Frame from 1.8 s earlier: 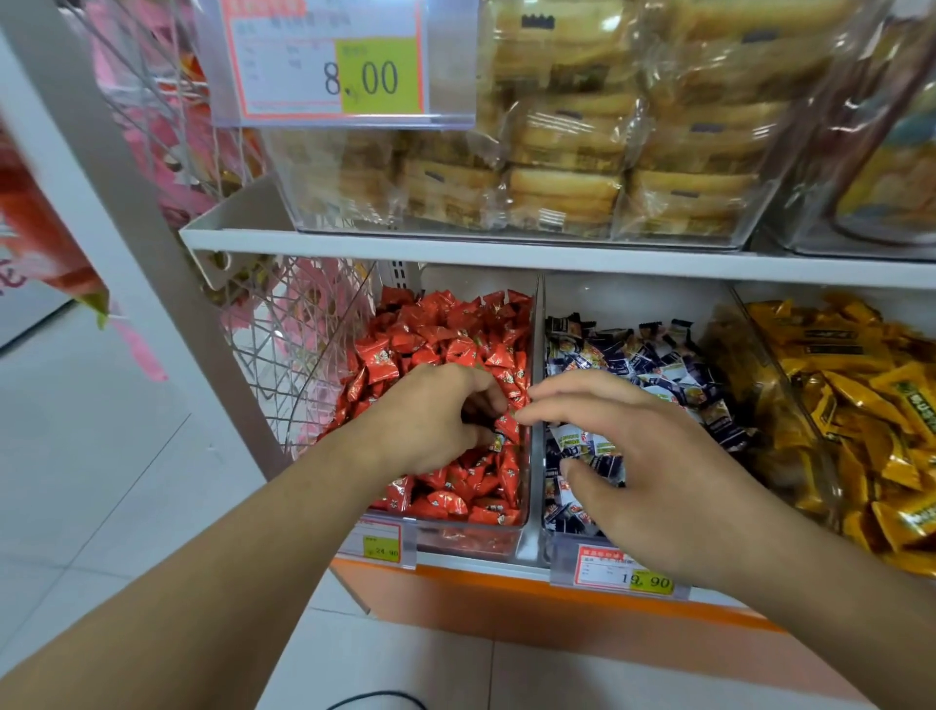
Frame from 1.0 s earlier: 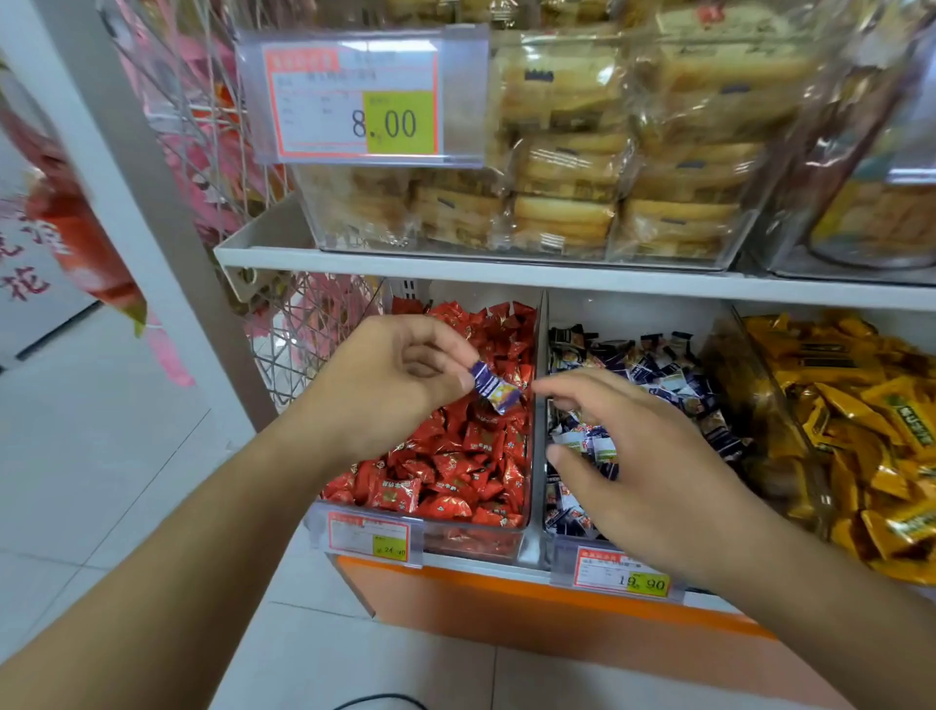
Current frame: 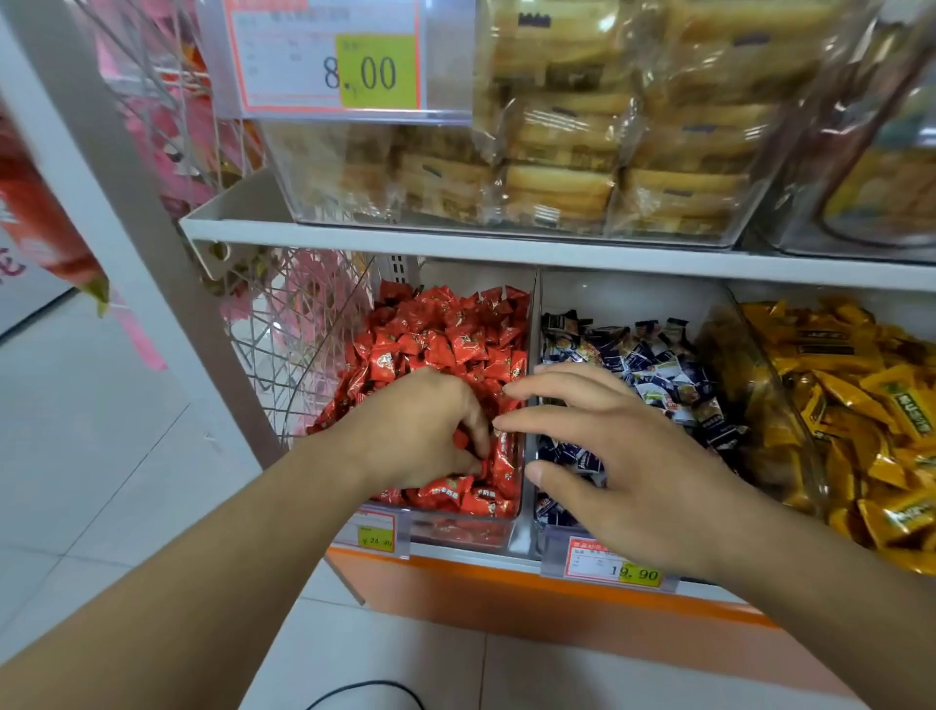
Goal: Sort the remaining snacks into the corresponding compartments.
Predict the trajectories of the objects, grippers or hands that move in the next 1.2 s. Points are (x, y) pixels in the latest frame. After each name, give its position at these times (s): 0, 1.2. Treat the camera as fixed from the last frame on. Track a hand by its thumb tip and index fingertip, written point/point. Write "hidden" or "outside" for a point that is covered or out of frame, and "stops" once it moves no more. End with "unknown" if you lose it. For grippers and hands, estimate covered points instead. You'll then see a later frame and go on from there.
left hand: (485, 471)/(494, 452) (442, 486)/(480, 431)

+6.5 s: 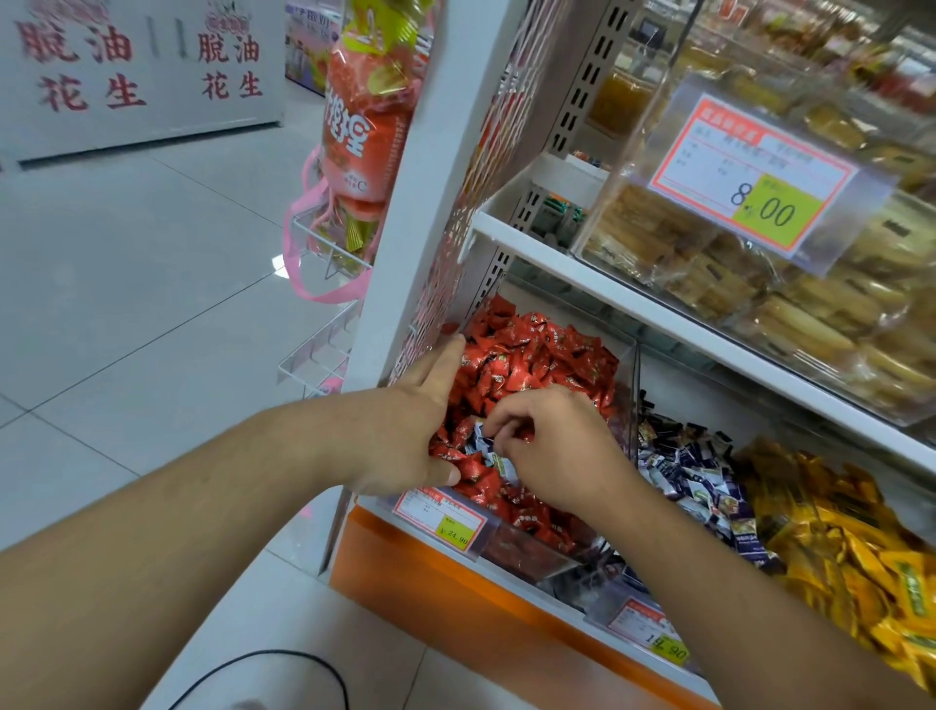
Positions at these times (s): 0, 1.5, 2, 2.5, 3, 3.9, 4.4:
blue and white wrapped candy: (484, 444) (635, 483) hidden hidden hidden hidden hidden
blue and white wrapped candy: (506, 467) (732, 474) (705, 486) hidden hidden hidden hidden
left hand: (464, 475)/(459, 335) (685, 509)/(683, 476) (667, 509)/(692, 452) (489, 508)/(474, 329) (473, 499)/(457, 327) stops
right hand: (507, 433)/(486, 437) (739, 462)/(754, 484) (709, 476)/(717, 485) (638, 450)/(625, 429) (466, 461)/(451, 420) (491, 457)/(471, 413) (523, 447)/(493, 428)

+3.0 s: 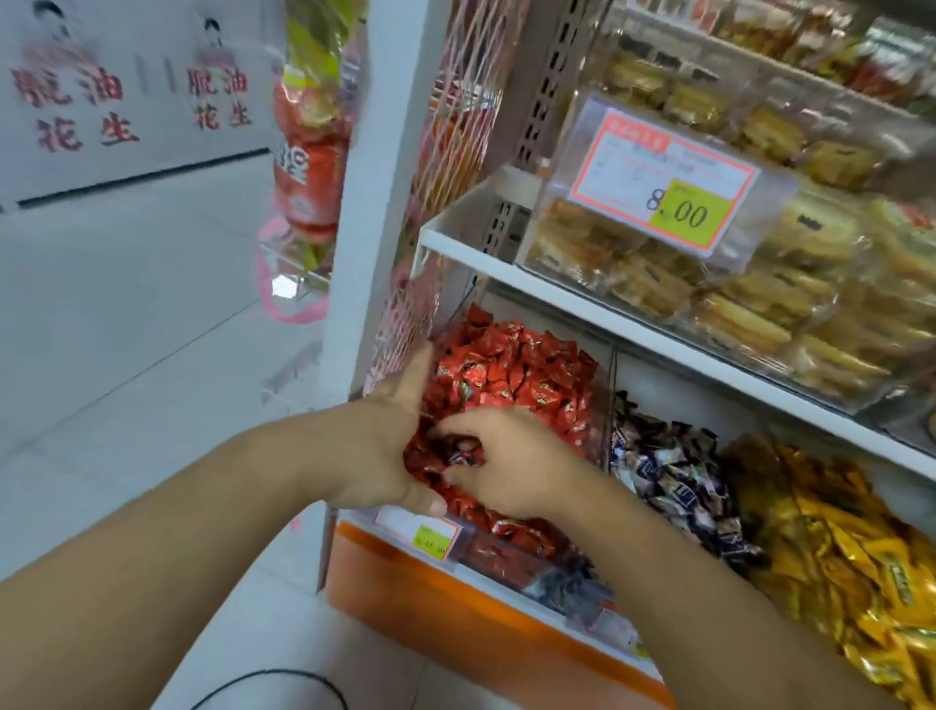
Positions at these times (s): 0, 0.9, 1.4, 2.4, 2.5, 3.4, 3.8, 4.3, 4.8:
blue and white wrapped candy: (462, 455) (464, 455) (469, 461) hidden hidden hidden (456, 455) (516, 443) (597, 426)
right hand: (443, 471)/(428, 431) (471, 465)/(450, 423) (502, 454)/(472, 436) (494, 450)/(470, 443) (500, 440)/(475, 443) (479, 436)/(454, 445) (467, 451)/(453, 438) (489, 462)/(475, 468) (625, 434)/(623, 441)

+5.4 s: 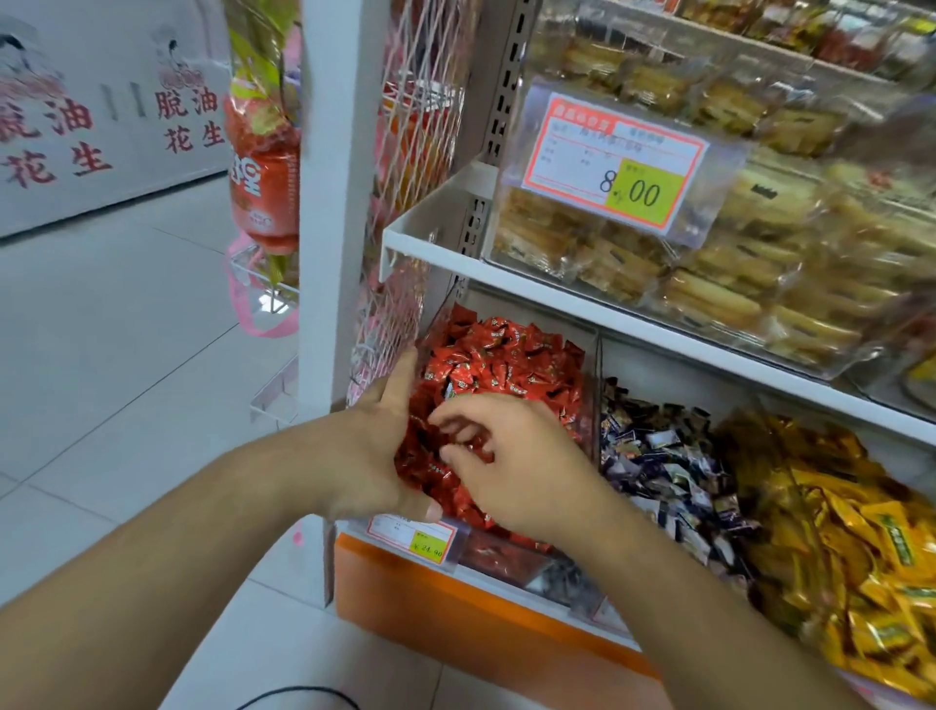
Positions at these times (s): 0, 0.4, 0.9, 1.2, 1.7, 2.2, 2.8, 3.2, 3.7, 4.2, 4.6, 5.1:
blue and white wrapped candy: hidden hidden (469, 445) (595, 414) hidden hidden hidden hidden hidden hidden hidden hidden
blue and white wrapped candy: hidden hidden hidden hidden hidden (460, 395) (458, 395) (645, 436) hidden hidden hidden hidden
right hand: (449, 449)/(430, 427) (437, 465)/(413, 427) (491, 459)/(442, 428) (601, 433)/(583, 391) (470, 382)/(444, 357) (463, 404)/(456, 369) (467, 398)/(476, 392) (645, 433)/(658, 415) (471, 379)/(451, 379) (472, 413)/(457, 369) (469, 424)/(455, 404) (461, 429)/(461, 410)

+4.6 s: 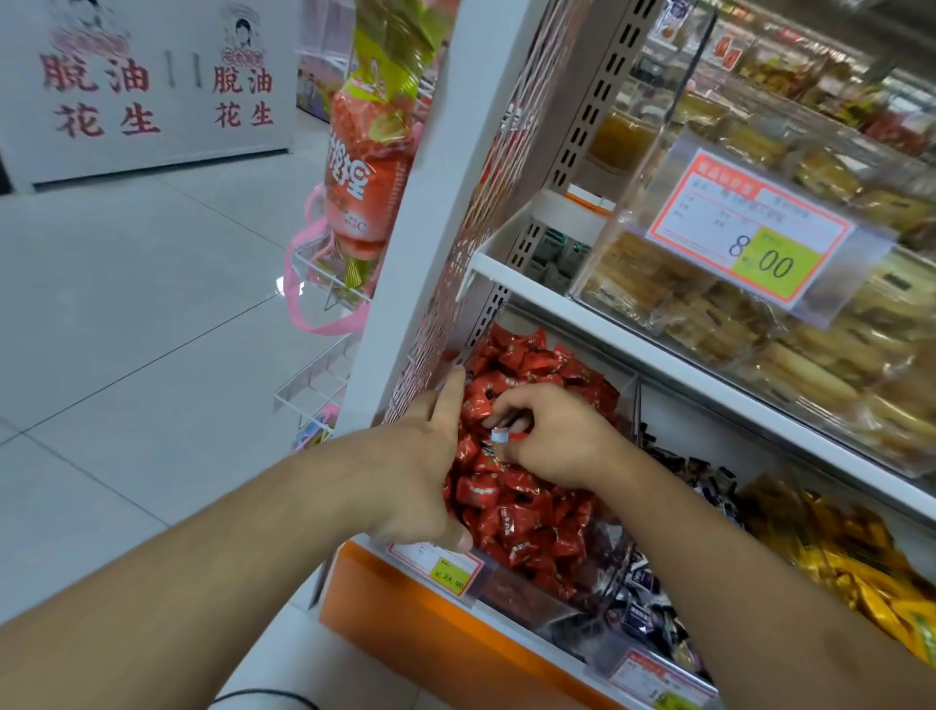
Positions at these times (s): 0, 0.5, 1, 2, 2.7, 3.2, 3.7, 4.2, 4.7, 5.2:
blue and white wrapped candy: (502, 438) (505, 434) (508, 438) (725, 531) hidden hidden hidden hidden hidden hidden
blue and white wrapped candy: hidden hidden hidden hidden hidden (517, 450) (636, 507) hidden hidden hidden
left hand: (473, 536)/(456, 359) (474, 533)/(455, 357) (478, 537)/(463, 355) (681, 538)/(684, 529) (517, 438)/(540, 423) (518, 456)/(536, 433) (638, 529)/(656, 473) (527, 421)/(533, 402) (514, 423)/(529, 410) (505, 427)/(515, 417)
right hand: (499, 451)/(489, 428) (491, 454)/(494, 435) (528, 428)/(526, 419) (690, 516)/(689, 517) (611, 502)/(598, 453) (613, 505)/(601, 463) (654, 493)/(659, 498) (649, 491)/(627, 466) (642, 499)/(628, 491) (645, 503)/(629, 494)

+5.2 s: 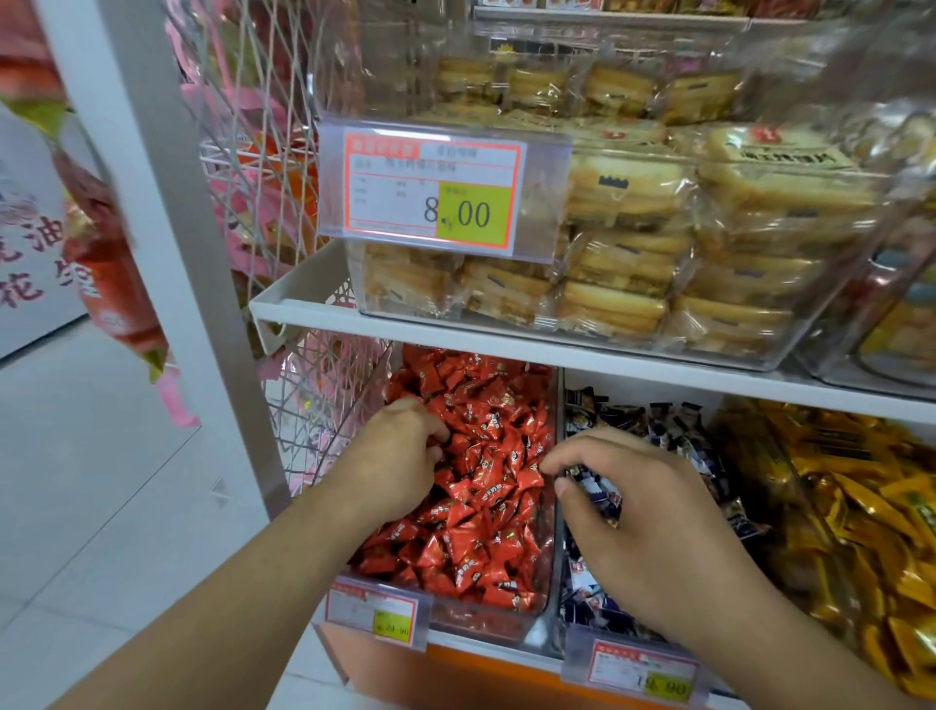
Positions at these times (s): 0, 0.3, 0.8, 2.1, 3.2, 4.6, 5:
blue and white wrapped candy: hidden (441, 449) (535, 472) hidden hidden hidden hidden
blue and white wrapped candy: hidden hidden hidden (364, 416) (402, 422) hidden hidden
left hand: (434, 445)/(446, 431) (429, 448)/(449, 434) (539, 490)/(532, 442) (395, 566)/(339, 391) stops
right hand: (558, 483)/(536, 480) (560, 488)/(537, 482) (531, 477)/(523, 463) (403, 503)/(405, 459) (427, 418)/(416, 416) (430, 421)/(430, 381) (449, 424)/(428, 414)

